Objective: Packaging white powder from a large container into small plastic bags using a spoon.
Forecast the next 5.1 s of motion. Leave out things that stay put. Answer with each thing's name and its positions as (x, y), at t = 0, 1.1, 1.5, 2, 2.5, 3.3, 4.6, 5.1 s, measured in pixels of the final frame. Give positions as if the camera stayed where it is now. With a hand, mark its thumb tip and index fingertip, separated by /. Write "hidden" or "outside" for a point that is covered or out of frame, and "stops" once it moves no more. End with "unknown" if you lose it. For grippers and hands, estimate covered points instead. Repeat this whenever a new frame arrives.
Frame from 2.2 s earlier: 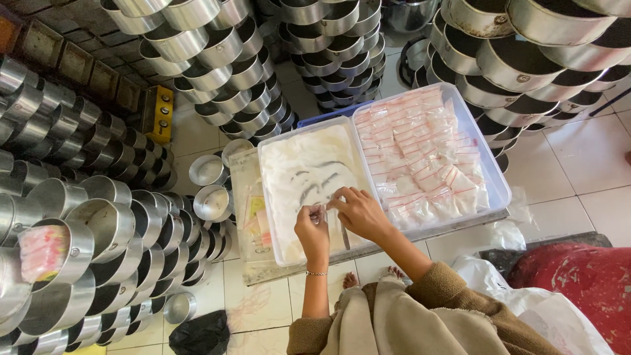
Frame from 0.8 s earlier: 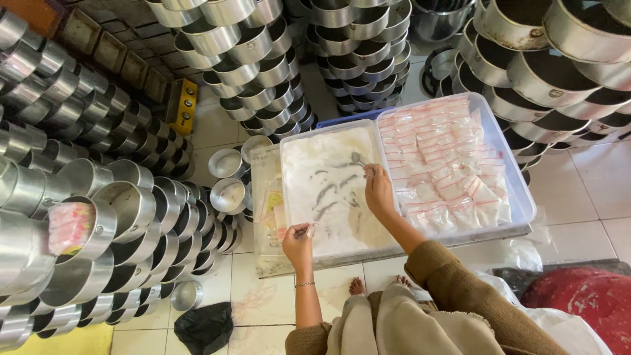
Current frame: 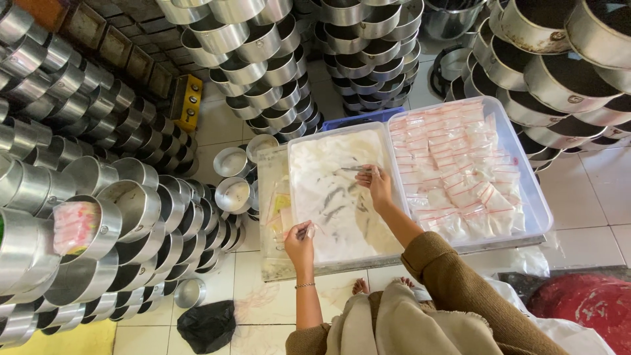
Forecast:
metal spoon: (355, 170) (349, 198) (348, 201) (361, 207) (359, 204) (357, 211) (355, 207) (359, 204)
small clear zip bag: (307, 231) (313, 208) (314, 210) (313, 209) (318, 209) (320, 214) (316, 209) (319, 208)
left hand: (311, 226)/(309, 223) (313, 208)/(314, 203) (312, 209)/(314, 207) (312, 208)/(309, 209) (317, 209)/(321, 204) (322, 209)/(318, 213) (320, 209)/(320, 203) (320, 207)/(321, 202)
right hand: (375, 165)/(364, 167) (377, 184)/(365, 193) (379, 186)/(367, 196) (389, 194)/(377, 202) (392, 191)/(380, 199) (392, 201)/(379, 208) (383, 197)/(372, 204) (389, 193)/(379, 201)

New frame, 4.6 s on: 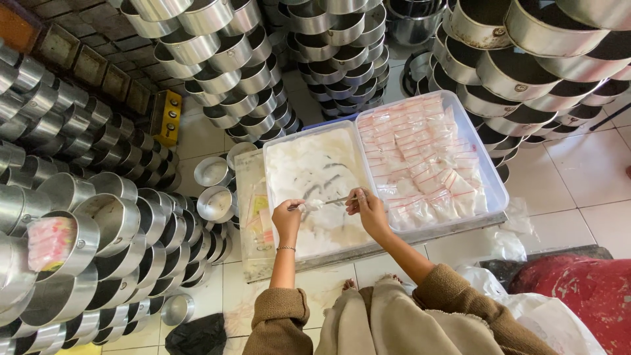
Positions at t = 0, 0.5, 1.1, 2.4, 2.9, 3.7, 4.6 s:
metal spoon: (333, 201) (337, 198) (337, 199) (325, 195) (361, 169) (341, 161) (333, 178)
small clear zip bag: (298, 207) (301, 205) (306, 207) (310, 207) (310, 212) (301, 212) (292, 208)
left hand: (302, 207)/(302, 201) (301, 205)/(302, 200) (309, 205)/(306, 202) (316, 206)/(305, 196) (307, 209)/(311, 208) (306, 208)/(303, 209) (291, 207)/(293, 201)
right hand: (360, 189)/(350, 198) (365, 185)/(356, 193) (363, 189)/(354, 197) (332, 201)/(333, 198) (362, 173)/(364, 173) (348, 161)/(340, 160) (362, 165)/(346, 174)

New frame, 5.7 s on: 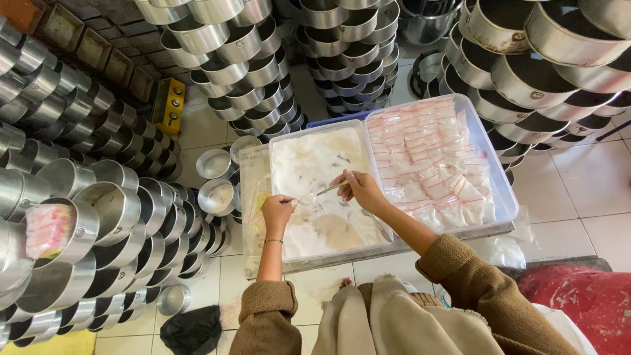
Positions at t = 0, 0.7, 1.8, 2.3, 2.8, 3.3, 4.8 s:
metal spoon: (326, 190) (305, 197) (355, 226) stops
small clear zip bag: (292, 202) (298, 198) (305, 203) (325, 204) (329, 205) (346, 200) (433, 174)
left hand: (294, 202)/(293, 200) (307, 196)/(303, 197) (307, 198)/(308, 197) (316, 198)/(321, 196) (322, 201)/(325, 200) (342, 195)/(343, 194) (429, 171)/(427, 169)
right hand: (347, 170)/(336, 184) (314, 200)/(316, 199) (357, 223)/(357, 214) (332, 200)/(331, 197) (336, 197)/(335, 195) (352, 193)/(352, 194) (445, 172)/(451, 169)

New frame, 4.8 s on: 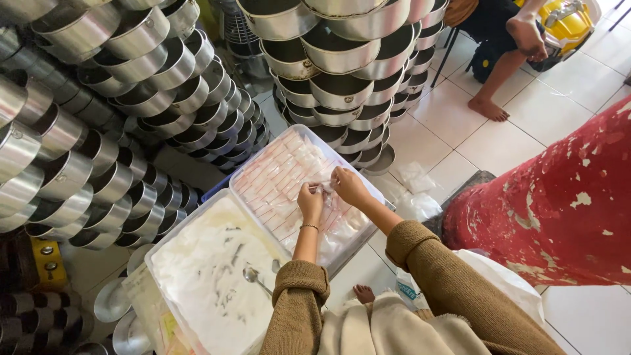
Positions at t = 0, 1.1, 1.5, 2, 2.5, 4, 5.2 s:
small clear zip bag: hidden hidden hidden (185, 303) (183, 304) (208, 299) (247, 275)
left hand: (322, 185)/(320, 184) (226, 273)/(225, 275) (199, 337)/(205, 338) (209, 326)/(197, 326) (206, 323)/(203, 325) (215, 295)/(211, 294) (249, 268)/(248, 264)
right hand: (331, 182)/(334, 176) (237, 263)/(228, 258) (197, 317)/(192, 318) (197, 305)/(198, 309) (197, 307)/(199, 306) (202, 304)/(206, 296) (248, 270)/(249, 266)

